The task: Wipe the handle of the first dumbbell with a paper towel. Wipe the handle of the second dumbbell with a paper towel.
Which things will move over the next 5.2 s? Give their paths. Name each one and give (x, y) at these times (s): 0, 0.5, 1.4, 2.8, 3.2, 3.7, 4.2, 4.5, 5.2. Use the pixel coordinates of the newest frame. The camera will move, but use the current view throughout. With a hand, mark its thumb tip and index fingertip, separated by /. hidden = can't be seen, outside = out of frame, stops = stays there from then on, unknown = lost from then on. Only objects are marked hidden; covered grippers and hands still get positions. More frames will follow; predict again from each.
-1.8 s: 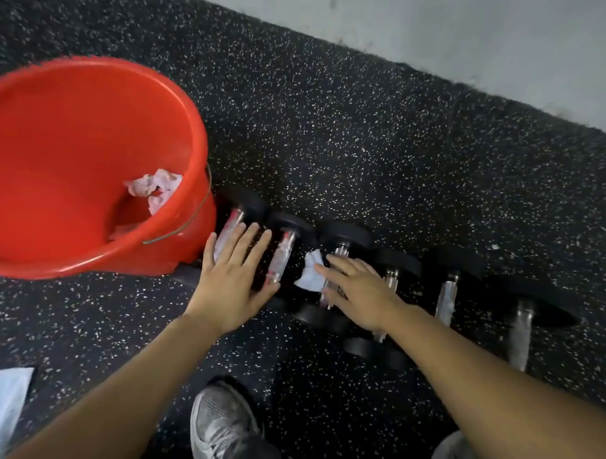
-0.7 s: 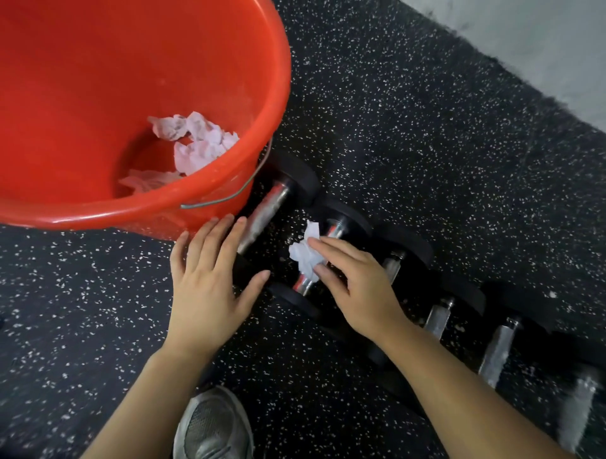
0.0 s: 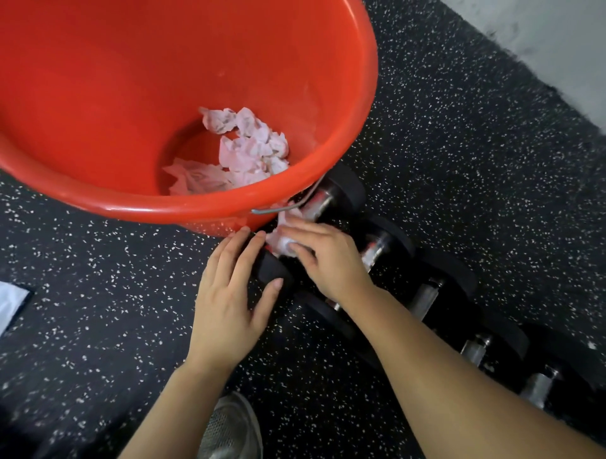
white paper towel: (284, 234) (302, 214) (286, 229) (273, 228) (356, 216) (337, 284) (340, 274) (358, 256) (331, 282)
left hand: (275, 277)/(257, 234) (277, 276)/(259, 239) (278, 277)/(261, 242) (278, 277)/(261, 242) (308, 286)/(283, 243) (343, 321)/(311, 261) (344, 323)/(310, 262) (345, 323)/(311, 262) (340, 320)/(310, 263)
right hand: (294, 244)/(279, 227) (313, 218)/(299, 198) (296, 230)/(285, 213) (281, 248)/(266, 235) (368, 228)/(360, 206) (345, 298)/(328, 283) (349, 286)/(332, 272) (370, 265)/(354, 250) (346, 309)/(321, 292)

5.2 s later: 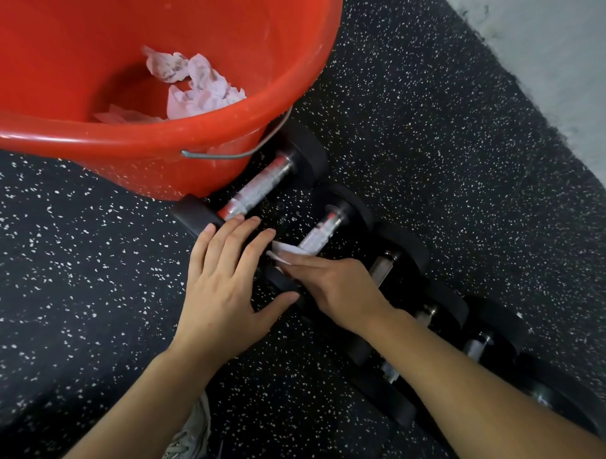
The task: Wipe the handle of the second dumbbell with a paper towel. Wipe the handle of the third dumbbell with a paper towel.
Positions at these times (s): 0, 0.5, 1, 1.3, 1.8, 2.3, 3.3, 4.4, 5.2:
white paper towel: (287, 252) (290, 250) (301, 243) (302, 247) (281, 257) (388, 271) (377, 263) (386, 266) (364, 300)
left hand: (293, 289)/(265, 230) (296, 289)/(265, 230) (296, 289)/(264, 229) (294, 289)/(263, 229) (295, 289)/(266, 228) (331, 316)/(308, 250) (350, 334)/(327, 270) stops
right hand: (301, 279)/(277, 261) (302, 271)/(274, 254) (319, 256)/(292, 239) (318, 265)/(290, 248) (292, 271)/(277, 257) (396, 283)/(392, 257) (382, 277)/(375, 262) (387, 283)/(384, 262) (368, 325)/(356, 302)

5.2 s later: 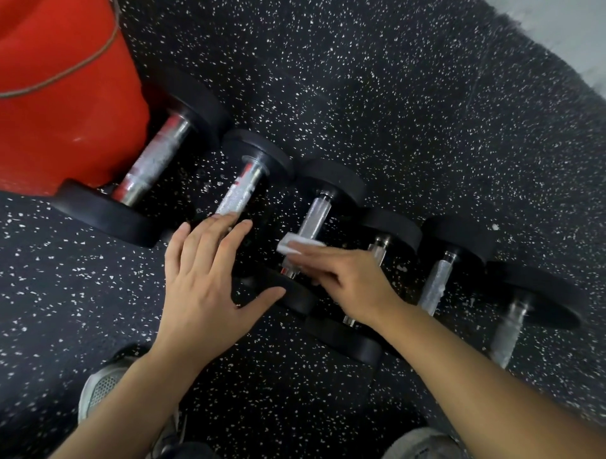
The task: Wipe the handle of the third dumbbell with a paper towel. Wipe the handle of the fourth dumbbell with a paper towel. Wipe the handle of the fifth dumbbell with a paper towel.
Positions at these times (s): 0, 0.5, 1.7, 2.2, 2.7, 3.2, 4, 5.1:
white paper towel: (296, 245) (379, 252) (354, 282) (360, 275) (351, 303) (351, 296) (370, 254) (414, 281)
left hand: (278, 283)/(242, 224) (334, 304)/(314, 247) (356, 327)/(337, 261) (356, 326)/(336, 260) (356, 327)/(337, 261) (354, 327)/(337, 261) (356, 327)/(338, 262) (390, 336)/(373, 257)
right hand: (307, 270)/(287, 250) (392, 263)/(388, 242) (377, 300)/(352, 272) (389, 283)/(367, 257) (362, 317)/(341, 300) (360, 301)/(348, 279) (383, 266)/(374, 245) (419, 293)/(412, 269)

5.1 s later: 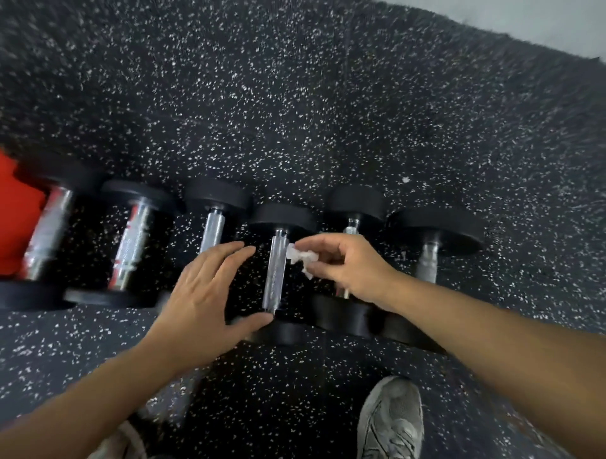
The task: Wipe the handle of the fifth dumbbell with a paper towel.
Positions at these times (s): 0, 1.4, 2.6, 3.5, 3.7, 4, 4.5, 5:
white paper towel: (302, 257) (349, 248) (350, 238) (349, 257) (351, 255) (346, 254) (360, 243) (383, 249)
left hand: (272, 313)/(253, 249) (339, 312)/(297, 259) (339, 312)/(299, 260) (342, 315)/(300, 257) (344, 311)/(300, 257) (377, 310)/(325, 242) (370, 310)/(322, 245) (367, 310)/(320, 247)
right hand: (310, 265)/(298, 247) (359, 254)/(349, 237) (357, 252)/(345, 238) (358, 275)/(345, 269) (355, 275)/(341, 263) (354, 265)/(336, 252) (376, 247)/(361, 233) (395, 255)/(382, 238)

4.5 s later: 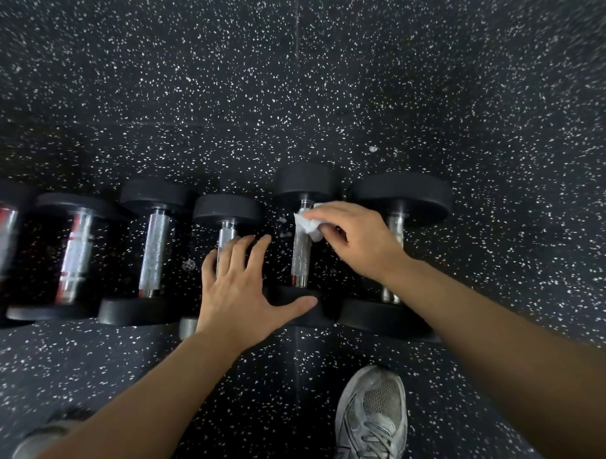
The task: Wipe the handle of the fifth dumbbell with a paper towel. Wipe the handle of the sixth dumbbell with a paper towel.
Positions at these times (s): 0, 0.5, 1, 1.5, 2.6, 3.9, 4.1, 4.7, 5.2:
white paper towel: (309, 224) (335, 227) (312, 223) (311, 219) (421, 251) (434, 265) (444, 271) (483, 253) (511, 256)
large black dumbbell with chrome handle: (393, 256) (393, 256) (393, 256) (393, 256) (393, 256) (491, 267) (506, 269) (534, 273) (556, 274)
left hand: (314, 297)/(266, 231) (311, 297)/(265, 234) (295, 301)/(258, 242) (295, 302)/(257, 240) (400, 307)/(359, 230) (455, 316)/(406, 264) (484, 325)/(423, 266) (528, 331)/(455, 263) (565, 332)/(490, 267)
right hand: (327, 226)/(308, 213) (349, 233)/(333, 216) (328, 223)/(312, 208) (318, 234)/(304, 221) (429, 245)/(424, 235) (437, 272)/(419, 253) (449, 269)/(429, 255) (485, 249)/(467, 233) (515, 254)/(494, 238)

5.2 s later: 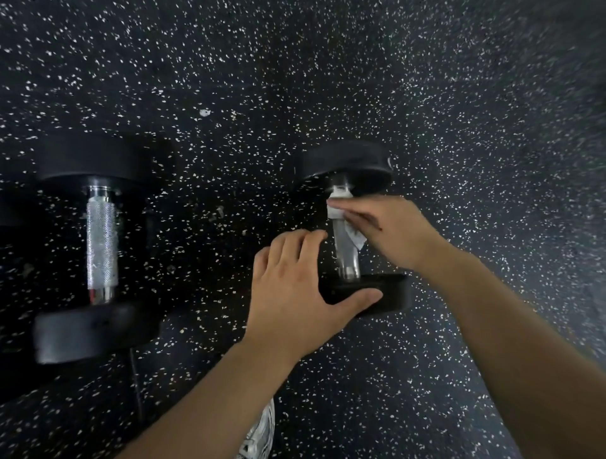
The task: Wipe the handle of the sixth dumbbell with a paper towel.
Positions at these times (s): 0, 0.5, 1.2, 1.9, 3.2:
white paper towel: (344, 215) (341, 213) (275, 263) (225, 212) (188, 252)
large black dumbbell with chrome handle: (346, 232) (345, 233) (274, 231) (217, 239) (195, 245)
left hand: (378, 288)/(323, 231) (367, 291)/(315, 229) (306, 290)/(257, 219) (238, 303)/(204, 226) (72, 340)/(37, 195)
right hand: (346, 212)/(328, 198) (343, 207)/(324, 197) (282, 266)/(261, 261) (228, 214)/(209, 198) (193, 249)/(155, 242)

